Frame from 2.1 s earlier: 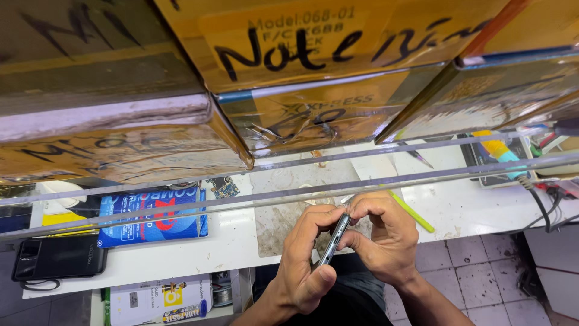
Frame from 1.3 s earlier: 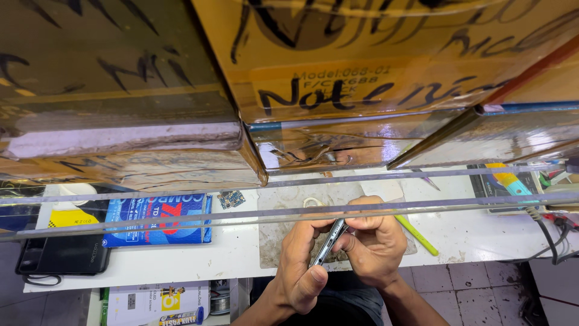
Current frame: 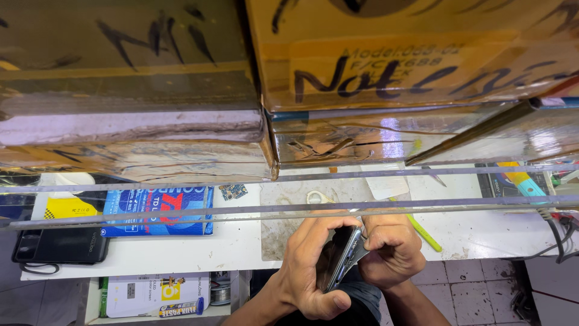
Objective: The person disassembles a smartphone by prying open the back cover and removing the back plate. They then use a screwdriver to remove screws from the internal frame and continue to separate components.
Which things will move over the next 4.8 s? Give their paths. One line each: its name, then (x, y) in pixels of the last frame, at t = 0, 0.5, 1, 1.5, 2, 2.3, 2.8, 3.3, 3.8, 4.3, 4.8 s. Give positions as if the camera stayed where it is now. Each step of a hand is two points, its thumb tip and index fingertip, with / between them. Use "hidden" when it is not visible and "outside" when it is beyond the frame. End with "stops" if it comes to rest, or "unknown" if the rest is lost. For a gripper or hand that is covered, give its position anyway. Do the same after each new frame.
dark blue smartphone: (343, 257) (341, 259) (339, 250) (332, 237) (323, 229) (322, 227) (311, 227) (302, 229) (331, 240) (341, 239) (310, 210)
small metal pry blade: (361, 246) (362, 224) hidden hidden hidden hidden hidden hidden (363, 208) stops
left hand: (345, 301)/(347, 225) (349, 299)/(353, 224) (346, 284)/(347, 219) (325, 268)/(339, 211) (303, 248)/(334, 207) (303, 248)/(335, 209) (289, 242)/(325, 203) (312, 247)/(324, 202) (357, 250)/(329, 210) (352, 296)/(344, 196) (309, 247)/(315, 175)
right hand: (352, 230)/(370, 241) (348, 243)/(368, 237) (339, 251)/(352, 249) (337, 239)/(337, 240) (326, 233)/(326, 238) (326, 238)/(322, 241) (313, 243)/(313, 233) (311, 243)/(321, 237) (341, 234)/(328, 207) (351, 232)/(351, 210) (328, 251)/(328, 235)

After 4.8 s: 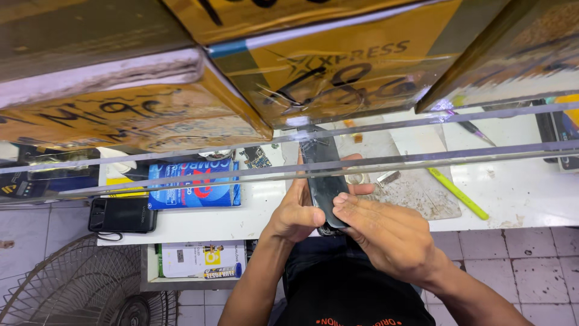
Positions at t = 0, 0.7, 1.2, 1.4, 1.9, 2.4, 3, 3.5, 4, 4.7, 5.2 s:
dark blue smartphone: (325, 179) (327, 179) (329, 188) (331, 196) (302, 197) (300, 186) (304, 213) (319, 203) (341, 195) (354, 187) (346, 180)
small metal pry blade: (388, 177) (388, 177) (388, 177) (388, 177) (370, 181) (362, 188) (364, 210) (366, 203) (379, 204) (391, 201) (379, 196)
left hand: (322, 218)/(331, 141) (317, 212)/(333, 158) (334, 235)/(331, 161) (339, 242)/(347, 176) (323, 237)/(267, 150) (327, 213)/(276, 151) (304, 255)/(289, 175) (325, 237)/(310, 179) (327, 223)/(329, 199) (366, 236)/(308, 139) (361, 216)/(321, 129)
right hand: (344, 222)/(343, 205) (338, 236)/(338, 190) (358, 236)/(343, 205) (356, 242)/(345, 215) (377, 186)/(378, 173) (362, 195)/(361, 184) (367, 224)/(364, 201) (374, 234)/(360, 213) (372, 230)/(373, 213) (382, 225)/(384, 207) (366, 218)/(367, 202)

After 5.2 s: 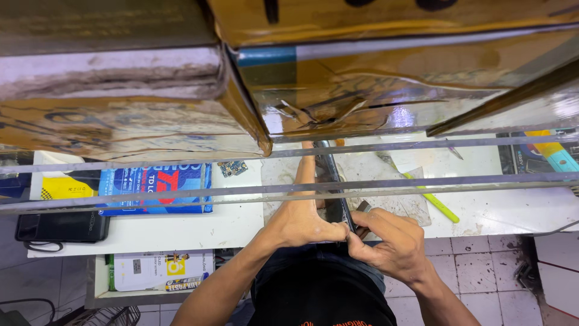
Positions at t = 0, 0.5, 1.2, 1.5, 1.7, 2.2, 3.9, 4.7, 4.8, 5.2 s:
dark blue smartphone: (331, 192) (326, 181) (318, 175) (328, 173) (331, 185) (333, 184) (310, 190) (313, 202) (313, 203) (318, 203)
small metal pry blade: (363, 208) (370, 190) (371, 185) (371, 185) (371, 185) (371, 185) (371, 185) (366, 192) (359, 209) (355, 231)
clear spray bottle with white nozzle: hidden hidden outside outside (490, 259) (363, 214) hidden hidden hidden hidden
left hand: (345, 229)/(306, 140) (343, 215)/(303, 130) (331, 207)/(288, 119) (344, 204)/(296, 114) (354, 220)/(306, 130) (350, 220)/(305, 130) (325, 223)/(277, 142) (327, 233)/(285, 152) (327, 232)/(287, 153) (336, 234)/(295, 157)
right hand: (350, 231)/(351, 214) (367, 202)/(382, 175) unknown

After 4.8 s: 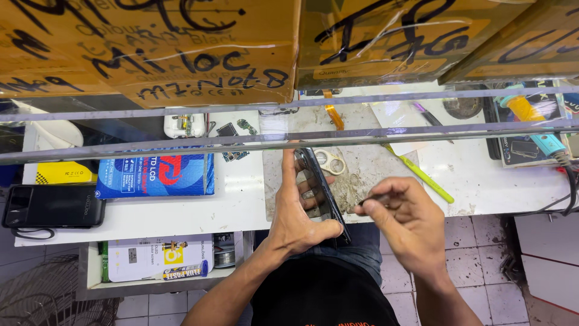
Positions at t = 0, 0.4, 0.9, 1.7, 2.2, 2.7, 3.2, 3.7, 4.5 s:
dark blue smartphone: (322, 194) (328, 193) (330, 193) (327, 192) (326, 186) (332, 184) (332, 185) (331, 185) (330, 178)
small metal pry blade: (369, 200) (364, 222) (363, 217) (372, 179) (369, 171) stops
left hand: (338, 224)/(293, 141) (347, 226)/(303, 145) (357, 226)/(306, 147) (343, 222)/(297, 140) (344, 213)/(292, 136) (348, 211)/(294, 136) (347, 208)/(301, 132) (335, 212)/(303, 133) (345, 197)/(308, 130)
right hand: (368, 206)/(374, 189) (361, 224)/(375, 213) (355, 219)/(375, 210) (373, 181)/(382, 169) (348, 245)/(341, 194) (344, 216)/(348, 190) (346, 216)/(348, 189) (344, 214)/(347, 190) (345, 210)/(344, 179)

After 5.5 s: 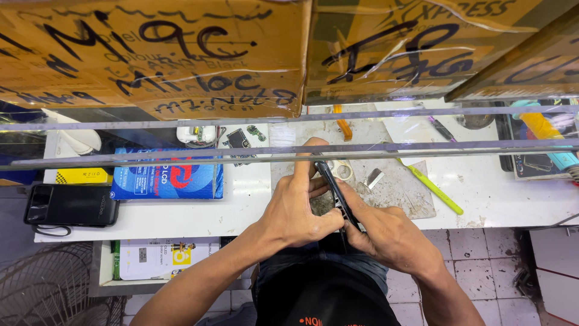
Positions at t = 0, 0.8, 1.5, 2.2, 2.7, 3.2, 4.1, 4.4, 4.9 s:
dark blue smartphone: (336, 196) (344, 187) (345, 193) (351, 189) (347, 193) (346, 196) (358, 199) (357, 200) (374, 176)
left hand: (340, 208)/(325, 139) (353, 212)/(341, 143) (344, 216)/(342, 146) (361, 200)/(344, 144) (347, 199)/(353, 141) (335, 198)/(348, 138) (365, 191)/(360, 140) (359, 192)/(361, 143) (393, 182)/(383, 141)
right hand: (347, 226)/(343, 180) (357, 225)/(350, 176) (355, 226)/(350, 182) (357, 221)/(354, 171) (355, 226)/(351, 176) (359, 222)/(351, 172) (366, 220)/(361, 176) (366, 224)/(364, 175) (378, 186)/(409, 175)

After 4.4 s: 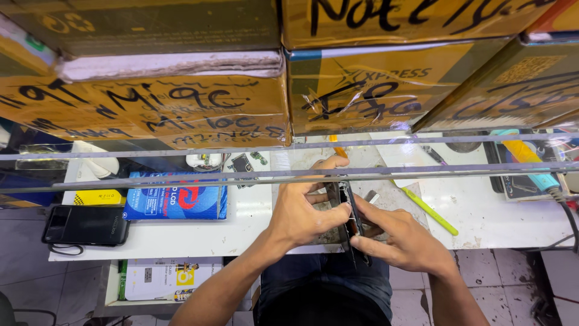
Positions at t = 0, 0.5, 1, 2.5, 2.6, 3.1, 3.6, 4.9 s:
dark blue smartphone: (348, 217) (359, 193) (361, 224) (353, 211) (352, 212) (341, 205) (329, 221) (317, 234)
left hand: (348, 208)/(348, 164) (377, 198)/(363, 161) (375, 283)/(376, 183) (365, 264)/(363, 195) (364, 266)/(364, 196) (356, 257)/(357, 184) (310, 209)/(352, 194) (306, 184)/(351, 199)
right hand: (360, 241)/(356, 195) (364, 202)/(389, 190) (375, 214)/(388, 201) (344, 241)/(366, 207) (341, 237)/(361, 211) (332, 238)/(351, 202) (319, 230)/(341, 200) (310, 231)/(328, 197)

